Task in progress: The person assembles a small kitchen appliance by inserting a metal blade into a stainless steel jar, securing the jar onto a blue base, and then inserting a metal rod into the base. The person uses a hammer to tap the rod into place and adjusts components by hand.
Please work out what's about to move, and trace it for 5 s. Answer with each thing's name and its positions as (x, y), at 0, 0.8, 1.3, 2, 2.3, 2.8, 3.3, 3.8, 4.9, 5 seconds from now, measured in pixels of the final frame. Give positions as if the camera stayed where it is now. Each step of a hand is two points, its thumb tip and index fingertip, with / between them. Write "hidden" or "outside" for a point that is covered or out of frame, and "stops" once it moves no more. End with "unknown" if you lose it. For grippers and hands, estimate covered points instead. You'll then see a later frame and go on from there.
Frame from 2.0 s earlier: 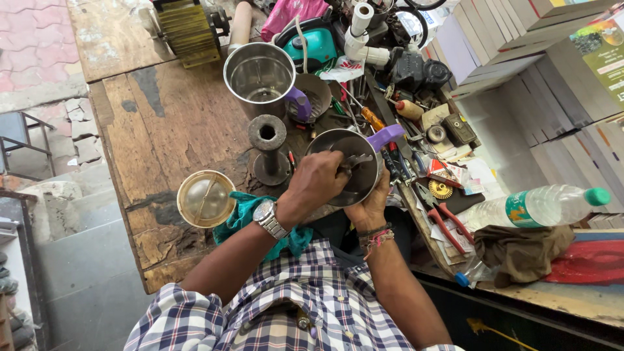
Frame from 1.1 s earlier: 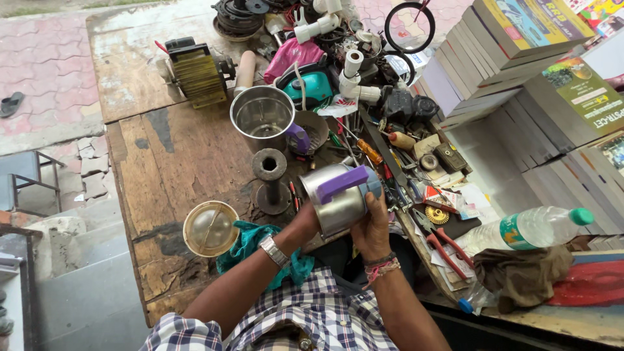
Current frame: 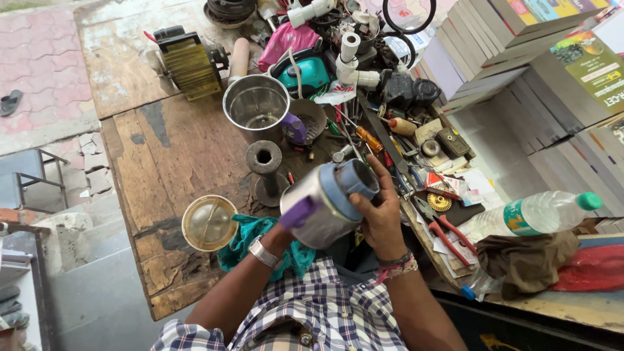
steel mixer jar with blue base and purple handle: (328, 203) (337, 205) (336, 215) (340, 224) (340, 222) (328, 217) (323, 215) (322, 205) (336, 201) (344, 201)
left hand: (329, 202)/(340, 179) (343, 221)/(346, 201) (337, 220)/(339, 206) (335, 231)/(347, 220) (336, 232)/(349, 221) (330, 220)/(341, 206) (322, 232)/(337, 215) (320, 208)/(328, 183) (340, 210)/(352, 187) (349, 222)/(355, 195)
right hand: (355, 199)/(367, 160) (370, 185)/(351, 171) (370, 196)/(368, 176) (370, 217)/(370, 198) (385, 233)/(368, 195) (382, 235)/(354, 187) (357, 215)/(344, 187) (385, 183)/(384, 151) (378, 195)/(389, 165) (393, 185)/(378, 176)

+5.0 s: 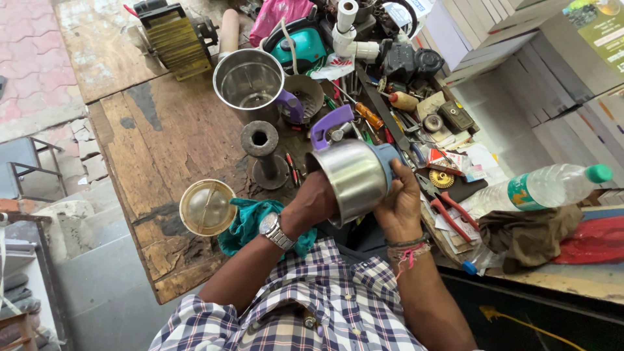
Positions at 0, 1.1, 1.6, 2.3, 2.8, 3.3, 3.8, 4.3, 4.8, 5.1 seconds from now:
steel mixer jar with blue base and purple handle: (351, 178) (336, 152) (333, 135) stops
metal mixer blade with shaft: hidden (282, 76) (285, 68) (301, 86) (306, 101) (309, 101) (304, 88) (305, 90) (302, 90) (307, 93)
left hand: (353, 199)/(359, 172) (277, 84)/(282, 81) (279, 75)/(283, 68) (294, 92)/(297, 86) (299, 105)/(305, 99) (304, 106)/(311, 102) (298, 96)/(302, 93) (298, 96)/(303, 95) stops
right hand: (398, 161)/(382, 152) (333, 168)/(363, 135) (301, 187)/(301, 178) (291, 176)/(294, 171) (355, 88)/(358, 74) (332, 101)/(328, 88) (315, 137)/(317, 130) (300, 181)/(294, 176) (341, 112)/(347, 100) (338, 93)/(337, 78)

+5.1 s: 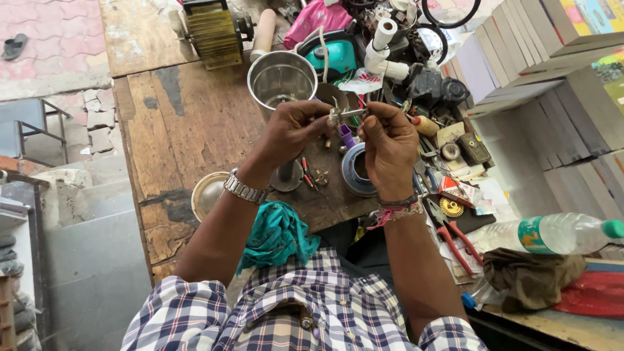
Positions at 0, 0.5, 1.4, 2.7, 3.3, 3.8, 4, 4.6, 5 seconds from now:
steel mixer jar with blue base and purple handle: (360, 170) (360, 170) (360, 170) (395, 175) (370, 176) (365, 187) (364, 196) (370, 218) (347, 206)
metal mixer blade with shaft: (340, 115) (341, 117) (332, 108) (386, 175) hidden hidden hidden hidden hidden
left hand: (332, 118)/(339, 117) (336, 122)/(341, 120) (324, 115)/(329, 109) (378, 186)/(373, 181) (366, 180)/(364, 172) (355, 191)/(361, 177) (353, 202)/(357, 173) (354, 223)/(366, 188) (339, 205)/(356, 184)
right hand: (371, 120)/(371, 105) (363, 120)/(364, 105) (423, 143)/(430, 134) (436, 157)/(411, 145) (415, 151)/(385, 145) (407, 163)/(379, 154) (396, 175)/(386, 156) (407, 220)/(375, 203) (411, 215)/(413, 169)

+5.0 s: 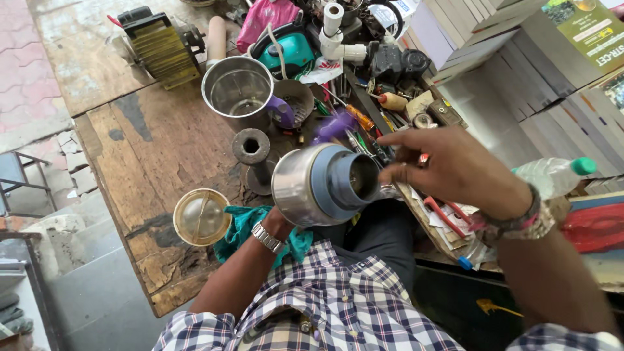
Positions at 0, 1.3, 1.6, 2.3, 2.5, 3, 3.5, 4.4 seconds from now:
steel mixer jar with blue base and purple handle: (322, 185) (352, 169) (340, 179) (324, 186) (329, 182) (348, 163) (330, 176) (329, 169)
metal mixer blade with shaft: hidden (353, 164) hidden hidden hidden hidden (270, 119) (286, 79)
small oil bottle with red nozzle: (393, 101) (393, 101) (393, 101) (393, 101) (393, 101) (393, 101) (393, 101) (387, 89)
left hand: (322, 189)/(335, 166) (353, 186)/(357, 162) (344, 182)/(343, 168) (340, 176)/(353, 154) (325, 186)/(338, 166) (318, 189)/(321, 172) (264, 133)/(263, 112) (282, 87)/(281, 67)
right hand: (385, 181)/(379, 138) (363, 146)/(336, 143) (380, 150)/(355, 147) (332, 190)/(367, 135) (350, 173)/(377, 134) (385, 155)/(417, 121) (323, 188)/(341, 150) (388, 89)/(392, 78)

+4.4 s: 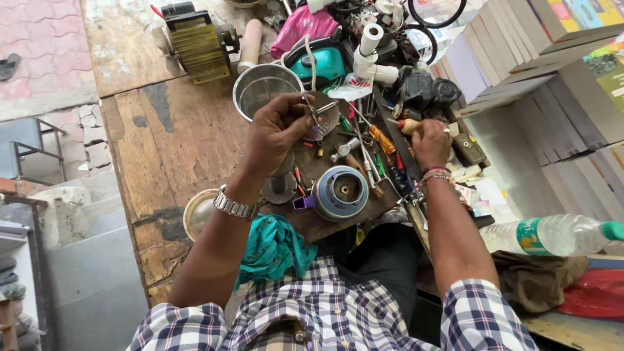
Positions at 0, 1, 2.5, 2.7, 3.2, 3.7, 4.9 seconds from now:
steel mixer jar with blue base and purple handle: (340, 193) (340, 193) (340, 193) (340, 193) (338, 207) (367, 204) (336, 214)
metal mixer blade with shaft: (315, 112) (331, 132) (327, 131) (327, 131) (330, 137) (380, 215) hidden
small oil bottle with red nozzle: (411, 127) (397, 124) (323, 166) (317, 167) stops
left hand: (310, 119)/(311, 99) (326, 140)/(327, 122) (322, 139)/(322, 118) (322, 140)/(322, 118) (325, 146)/(324, 125) (365, 219)/(373, 206) (323, 199)/(342, 199)
right hand: (412, 125)/(418, 115) (400, 124)/(403, 108) (327, 170)/(321, 150) (327, 170)/(318, 144) (337, 214)/(345, 187) (385, 202)/(364, 193) (375, 208)/(374, 183)

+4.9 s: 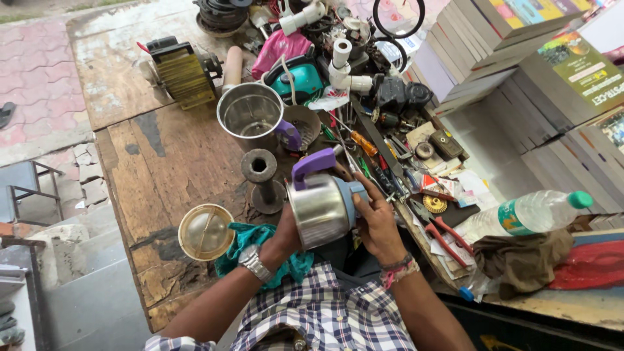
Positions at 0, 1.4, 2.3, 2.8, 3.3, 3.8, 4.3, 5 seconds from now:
steel mixer jar with blue base and purple handle: (324, 208) (321, 206) (319, 216) (314, 216) (316, 237) (259, 257) stops
spool-shaped metal stand: (262, 180) (262, 180) (262, 180) (262, 180) (262, 180) (262, 180) (262, 180) (222, 143)
small cross-shaped metal coupler: hidden hidden hidden hidden (300, 195) (301, 193) (309, 190) (319, 185)
left hand: (308, 193)/(327, 192) (324, 214)/(334, 187) (318, 213)/(333, 191) (311, 212)/(326, 197) (308, 220)/(326, 210) (257, 240)/(271, 230) (274, 252)/(280, 234) (264, 240)/(275, 227)
right hand: (357, 195)/(355, 174) (366, 230)/(344, 189) (364, 219)/(331, 207) (374, 213)/(391, 212) (359, 217)/(355, 199) (306, 197)/(304, 185) (318, 198)/(316, 183) (232, 179)/(237, 156)

